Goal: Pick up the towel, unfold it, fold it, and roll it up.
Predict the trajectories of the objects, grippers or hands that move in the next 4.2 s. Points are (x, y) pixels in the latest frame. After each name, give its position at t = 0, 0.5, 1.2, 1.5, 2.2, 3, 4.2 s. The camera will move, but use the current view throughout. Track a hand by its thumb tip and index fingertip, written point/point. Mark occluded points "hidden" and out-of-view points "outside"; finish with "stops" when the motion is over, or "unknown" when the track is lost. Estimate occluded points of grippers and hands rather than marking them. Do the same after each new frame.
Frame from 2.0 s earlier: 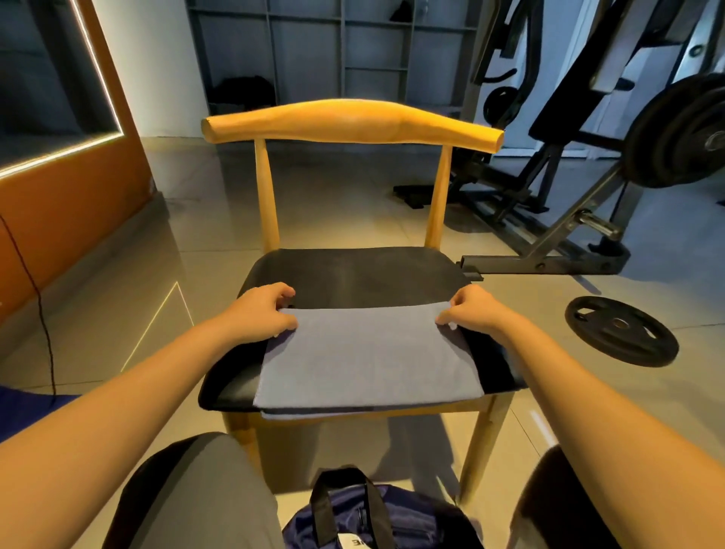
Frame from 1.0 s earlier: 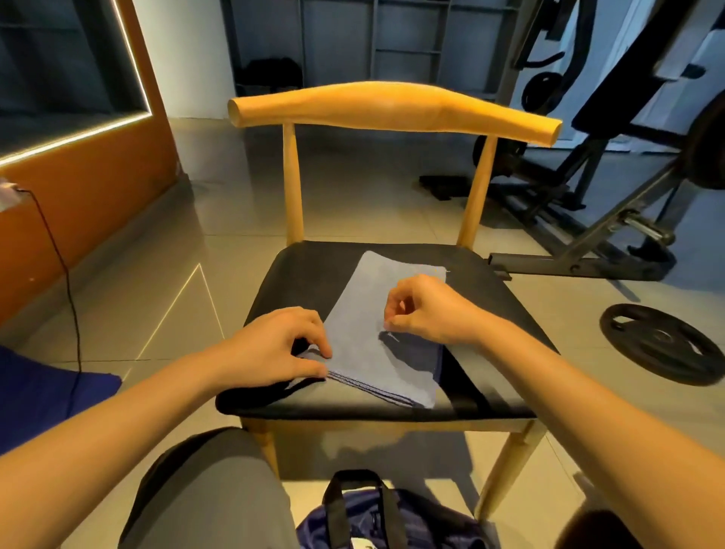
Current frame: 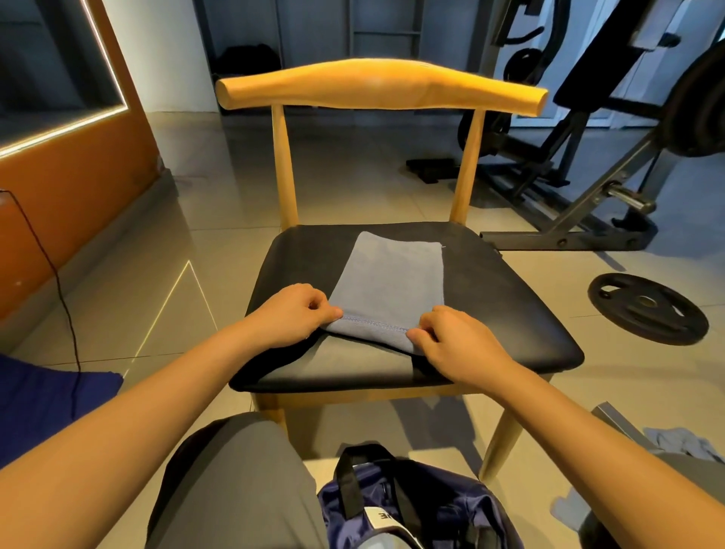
blue-gray towel: (387, 291) (389, 292) (386, 289) (386, 287) (386, 287) (383, 271) (383, 256)
left hand: (343, 308)/(322, 324) (339, 324)/(341, 313) (345, 296)/(336, 298) (350, 318)/(347, 305) (373, 301)/(368, 291) (367, 258)/(373, 261) (374, 239)/(379, 243)
right hand: (411, 327)/(429, 346) (413, 354)/(421, 348) (406, 333)/(424, 339) (416, 309)/(421, 323) (406, 289)/(409, 297) (407, 268)/(400, 268) (403, 244)/(393, 245)

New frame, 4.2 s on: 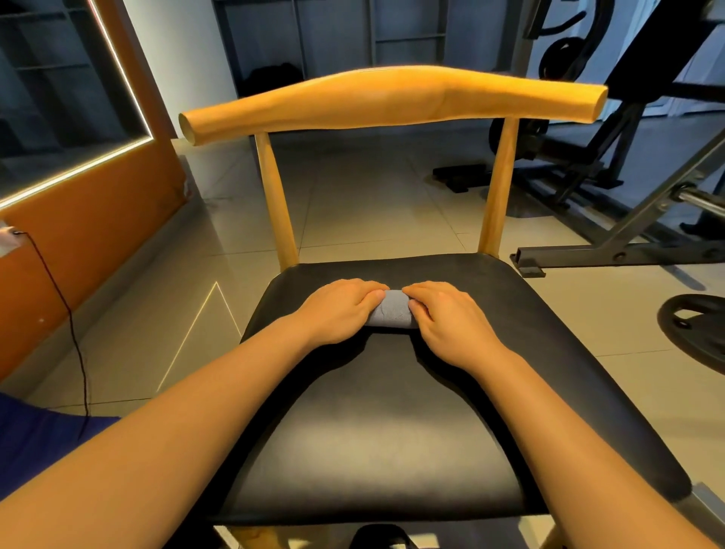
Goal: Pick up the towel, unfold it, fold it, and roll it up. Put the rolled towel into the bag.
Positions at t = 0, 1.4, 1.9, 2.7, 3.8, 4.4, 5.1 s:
blue-gray towel: (391, 309) outside outside outside outside outside outside
navy duffel bag: (382, 538) (382, 538) (382, 538) outside outside outside outside
left hand: (378, 289)/(387, 291) outside outside outside outside outside outside
right hand: (414, 296)/(404, 294) outside/(510, 506) outside outside outside outside outside

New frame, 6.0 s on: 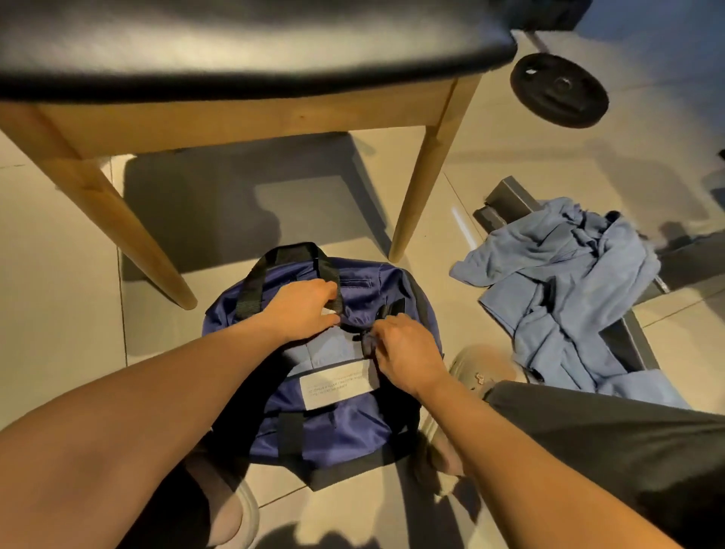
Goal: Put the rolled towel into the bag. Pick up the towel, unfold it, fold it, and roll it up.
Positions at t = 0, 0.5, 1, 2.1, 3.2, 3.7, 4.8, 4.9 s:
blue-gray towel: (527, 243) (527, 243) (524, 245) (586, 58) outside (324, 4) outside outside
navy duffel bag: (323, 368) (319, 277) stops
left hand: (339, 314)/(328, 302) (475, 271)/(474, 262) (458, 277)/(459, 276) outside unknown
right hand: (382, 345)/(382, 343) (530, 290)/(529, 289) (563, 293)/(571, 287) outside unknown

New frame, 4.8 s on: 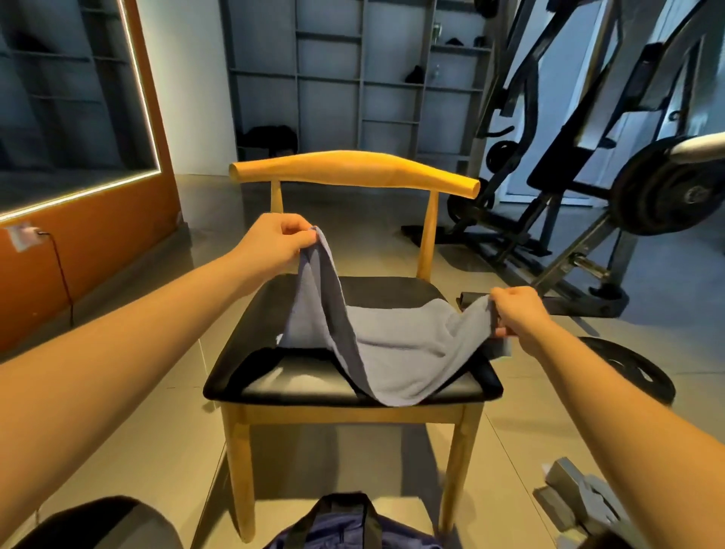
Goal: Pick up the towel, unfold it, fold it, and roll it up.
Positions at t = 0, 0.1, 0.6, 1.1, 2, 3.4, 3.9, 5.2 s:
blue-gray towel: (391, 342) (388, 321) (399, 354) (398, 345) (412, 354) (424, 361) (441, 373) (427, 362)
left hand: (314, 228)/(319, 240) (306, 192)/(316, 200) (405, 345)/(403, 347) (403, 360)/(403, 364) (414, 340)/(416, 343) (421, 356)/(416, 363) (490, 350)/(488, 356) (357, 330)/(362, 335)
right hand: (494, 297)/(491, 310) (487, 253)/(490, 264) (446, 354)/(444, 350) (460, 366)/(457, 367) (455, 313)/(451, 313) (501, 440)/(495, 441) (500, 350)/(497, 351) (534, 371)/(529, 370)

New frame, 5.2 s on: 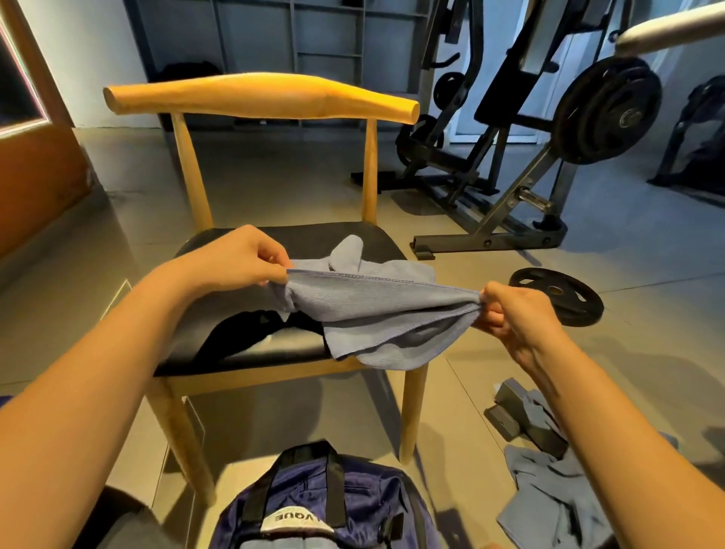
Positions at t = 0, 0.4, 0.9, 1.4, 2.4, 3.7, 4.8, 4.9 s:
blue-gray towel: (368, 306) (381, 306) (393, 324) (391, 306) (281, 194) (299, 307) (282, 281) (283, 282)
left hand: (286, 280)/(292, 285) (365, 227)/(373, 232) (430, 269)/(430, 272) (416, 224)/(413, 228) (92, 35)/(89, 39) (215, 235)/(218, 230) (197, 337)/(190, 325) (194, 348)/(192, 333)
right hand: (479, 302)/(473, 302) (480, 320)/(464, 316) (472, 326)/(461, 323) (489, 310)/(476, 313) (444, 36)/(426, 41) (367, 215)/(361, 214) (377, 305)/(385, 319) (375, 312)/(384, 325)

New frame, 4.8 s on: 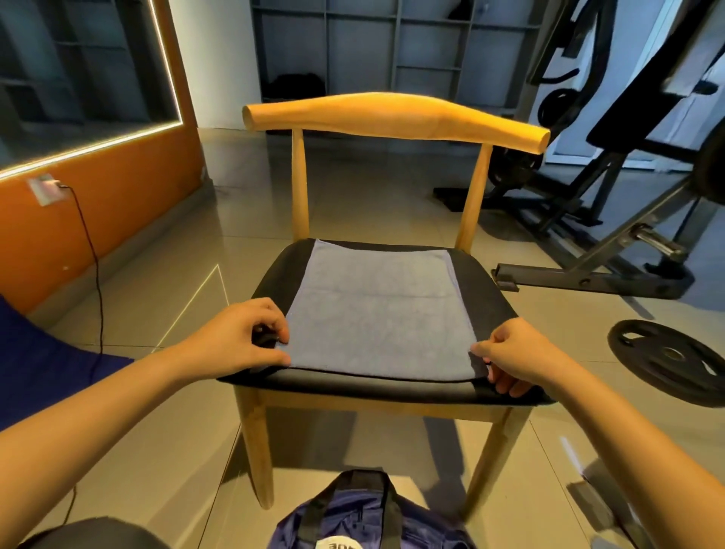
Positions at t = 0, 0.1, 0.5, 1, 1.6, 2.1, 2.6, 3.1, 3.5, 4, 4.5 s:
blue-gray towel: (379, 311) (380, 313) (376, 313) (372, 313) (371, 291) (372, 308) (366, 300) (383, 307) (387, 306) (380, 303) (374, 312)
left hand: (293, 356)/(288, 342) (289, 366)/(289, 350) (266, 360)/(277, 349) (235, 290)/(244, 315) (294, 234)/(296, 243) (300, 262)/(299, 269) (309, 271)/(300, 268) (392, 288)/(381, 283) (373, 367)/(371, 345) (350, 337)/(354, 333) (337, 358)/(336, 355)
right hand: (475, 353)/(483, 371) (473, 361)/(482, 377) (472, 355)/(469, 356) (499, 344)/(490, 339) (455, 256)/(453, 258) (444, 279)/(444, 283) (426, 285)/(431, 285) (443, 320)/(443, 333) (453, 335)/(464, 352) (407, 361)/(402, 338) (411, 353)/(411, 350)

